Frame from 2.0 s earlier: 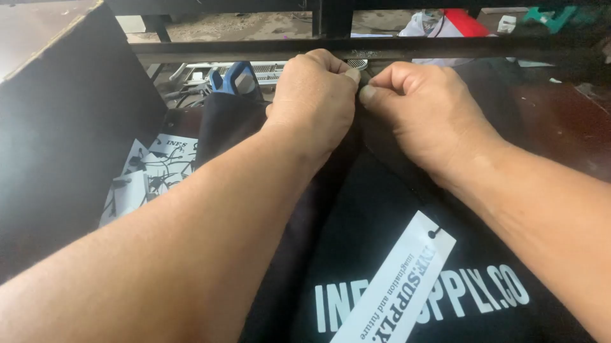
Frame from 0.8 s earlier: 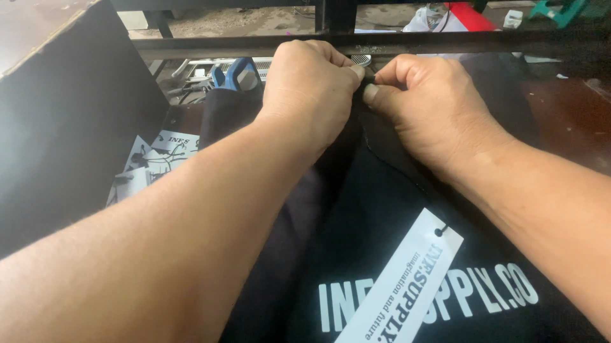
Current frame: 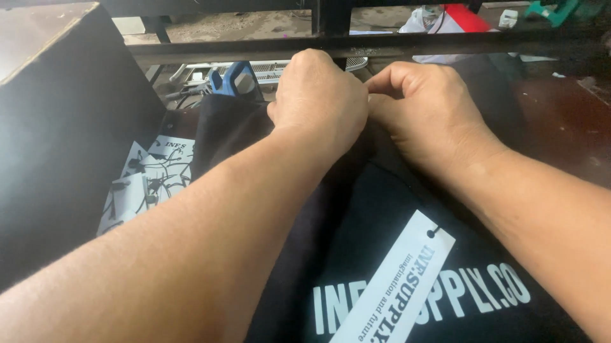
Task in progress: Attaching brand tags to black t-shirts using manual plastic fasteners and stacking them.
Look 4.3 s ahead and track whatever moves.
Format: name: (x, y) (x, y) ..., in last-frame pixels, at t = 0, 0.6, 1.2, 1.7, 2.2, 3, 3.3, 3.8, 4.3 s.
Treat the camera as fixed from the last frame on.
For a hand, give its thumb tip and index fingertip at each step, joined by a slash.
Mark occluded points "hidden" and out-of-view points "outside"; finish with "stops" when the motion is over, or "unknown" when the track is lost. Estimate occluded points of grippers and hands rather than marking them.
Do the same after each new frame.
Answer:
left hand: (337, 94)/(342, 91) (341, 75)/(349, 89) (342, 81)/(350, 88) (358, 71)/(355, 91) (347, 81)/(350, 91) (343, 83)/(338, 93) (351, 81)/(341, 92) (353, 88)/(344, 99) (344, 86)/(347, 91)
right hand: (366, 105)/(358, 105) (371, 89)/(366, 99) (360, 98)/(360, 110) (365, 92)/(359, 102) (359, 96)/(358, 108) (362, 97)/(359, 105) (363, 96)/(358, 106) (359, 100)/(356, 108) (367, 91)/(362, 89)

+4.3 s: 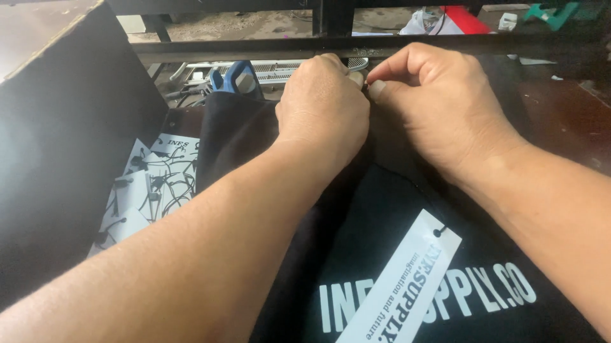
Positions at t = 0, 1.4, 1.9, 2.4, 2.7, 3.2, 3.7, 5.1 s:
left hand: (350, 84)/(352, 90) (349, 77)/(346, 81) (351, 75)/(350, 91) (350, 74)/(349, 91) (350, 75)/(349, 93) (350, 75)/(349, 91) (347, 77)/(350, 96) (358, 65)/(360, 93)
right hand: (374, 89)/(368, 88) (374, 90)/(377, 95) (375, 90)/(375, 98) (373, 88)/(377, 107) (374, 86)/(376, 106) (371, 94)/(378, 110) (370, 94)/(383, 109) (383, 90)/(384, 105)

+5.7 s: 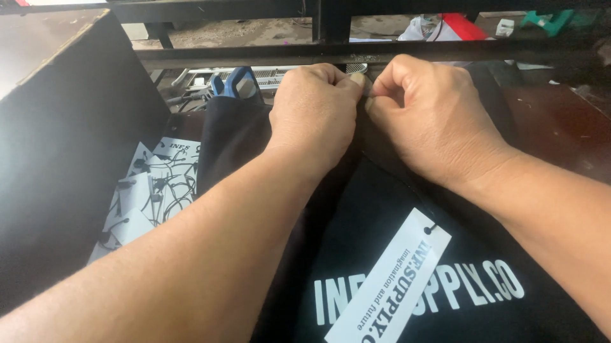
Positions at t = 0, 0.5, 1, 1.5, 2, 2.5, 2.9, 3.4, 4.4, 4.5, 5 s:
left hand: (359, 76)/(359, 105) (330, 85)/(345, 77) (342, 87)/(342, 98) (350, 85)/(350, 91) (353, 94)/(357, 101) (351, 85)/(352, 101) (355, 88)/(355, 104) (355, 90)/(356, 108) (327, 129)/(333, 121) (334, 117)/(350, 116) (343, 78)/(346, 85)
right hand: (379, 100)/(382, 110) (394, 87)/(388, 72) (370, 95)/(368, 100) (365, 92)/(365, 106) (374, 105)/(359, 101) (370, 87)/(375, 96) (359, 93)/(366, 97) (373, 94)/(378, 106) (361, 98)/(363, 106) stops

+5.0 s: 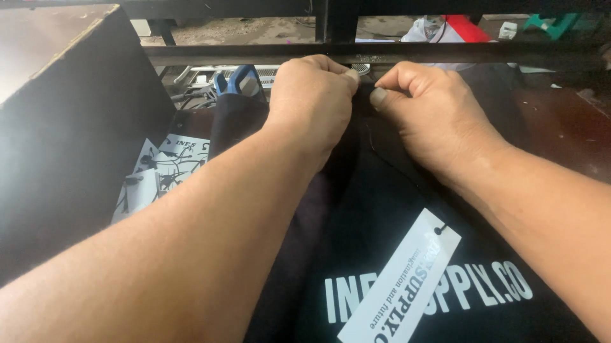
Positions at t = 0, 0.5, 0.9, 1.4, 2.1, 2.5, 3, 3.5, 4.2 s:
left hand: (354, 78)/(357, 85) (359, 73)/(358, 79) (345, 74)/(357, 78) (360, 93)/(366, 89) (359, 85)/(358, 96) (358, 81)/(356, 80) (352, 90)/(344, 95) (348, 85)/(345, 92) (354, 83)/(355, 92)
right hand: (375, 95)/(371, 107) (370, 94)/(373, 107) (376, 96)/(371, 107) (380, 100)/(374, 112) (375, 104)/(366, 108) (376, 109)/(367, 110) (364, 102)/(365, 108) stops

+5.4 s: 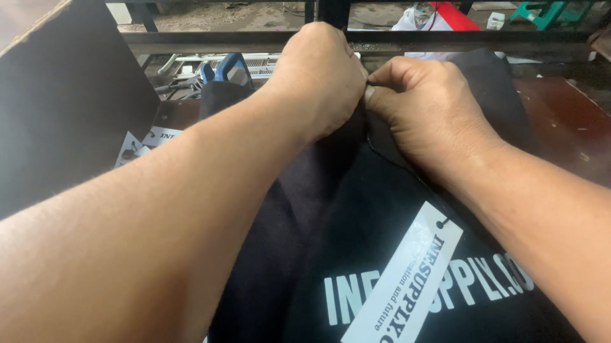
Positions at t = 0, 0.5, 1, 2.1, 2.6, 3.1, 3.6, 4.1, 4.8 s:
left hand: (326, 98)/(334, 98) (348, 73)/(357, 75) (354, 56)/(353, 62) (347, 67)/(337, 80) (360, 67)/(346, 90) (347, 73)/(342, 86) (354, 71)/(350, 90) (352, 84)/(359, 92) (359, 79)/(355, 90)
right hand: (364, 99)/(360, 101) (370, 101)/(362, 99) (378, 83)/(362, 81) (373, 84)/(368, 97) (376, 82)/(371, 101) (374, 81)/(369, 100) (374, 82)/(368, 102) (371, 86)/(367, 102) (371, 73)/(372, 83)

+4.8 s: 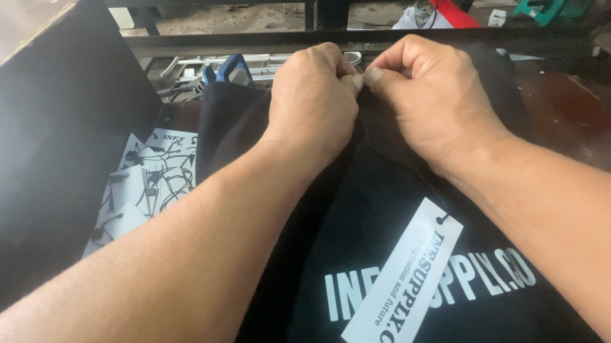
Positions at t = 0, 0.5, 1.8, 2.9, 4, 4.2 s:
black t-shirt with white logo: (382, 206) (382, 206) (372, 211) (368, 236) (393, 271) (386, 268)
white brand tag with black string fastener: (403, 276) (403, 277) (386, 269) (332, 120) (329, 130) (328, 128)
left hand: (357, 79)/(352, 90) (354, 75)/(353, 89) (351, 102)/(323, 78) (532, 248)/(492, 235) outside/(571, 283) outside/(591, 241)
right hand: (368, 72)/(369, 83) (367, 66)/(366, 89) (458, 59)/(466, 82) (527, 183)/(508, 199) (592, 133)/(553, 157) outside/(590, 143)

